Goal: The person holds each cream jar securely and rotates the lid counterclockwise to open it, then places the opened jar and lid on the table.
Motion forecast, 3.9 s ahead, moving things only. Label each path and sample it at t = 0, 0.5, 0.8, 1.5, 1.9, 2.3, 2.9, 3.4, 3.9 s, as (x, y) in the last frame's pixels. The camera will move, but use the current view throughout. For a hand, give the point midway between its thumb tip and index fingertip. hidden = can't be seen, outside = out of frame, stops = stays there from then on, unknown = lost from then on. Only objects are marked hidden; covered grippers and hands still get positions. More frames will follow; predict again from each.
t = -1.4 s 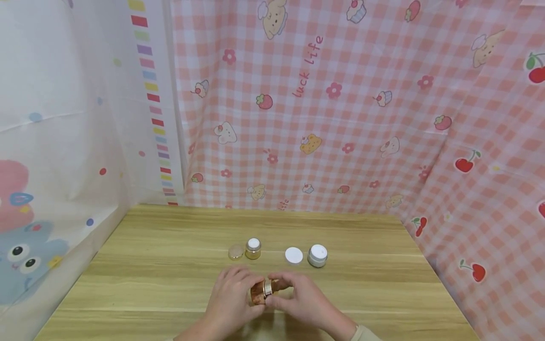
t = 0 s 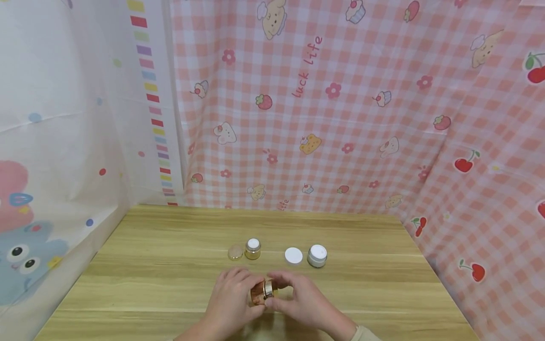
amber-gold glass cream jar: (257, 293) (258, 293) (257, 293) (254, 292) (252, 289) (247, 288) (228, 282) (220, 283) (220, 288)
shiny gold jar lid: (268, 290) (269, 289) (269, 289) (271, 288) (272, 287) (270, 287) (258, 286) (245, 283) (242, 289)
left hand: (264, 288) (265, 289) (265, 288) (260, 289) (256, 287) (251, 284) (233, 278) (225, 280) (225, 285)
right hand: (264, 280) (266, 280) (266, 282) (267, 279) (267, 279) (266, 278) (255, 280) (243, 282) (242, 292)

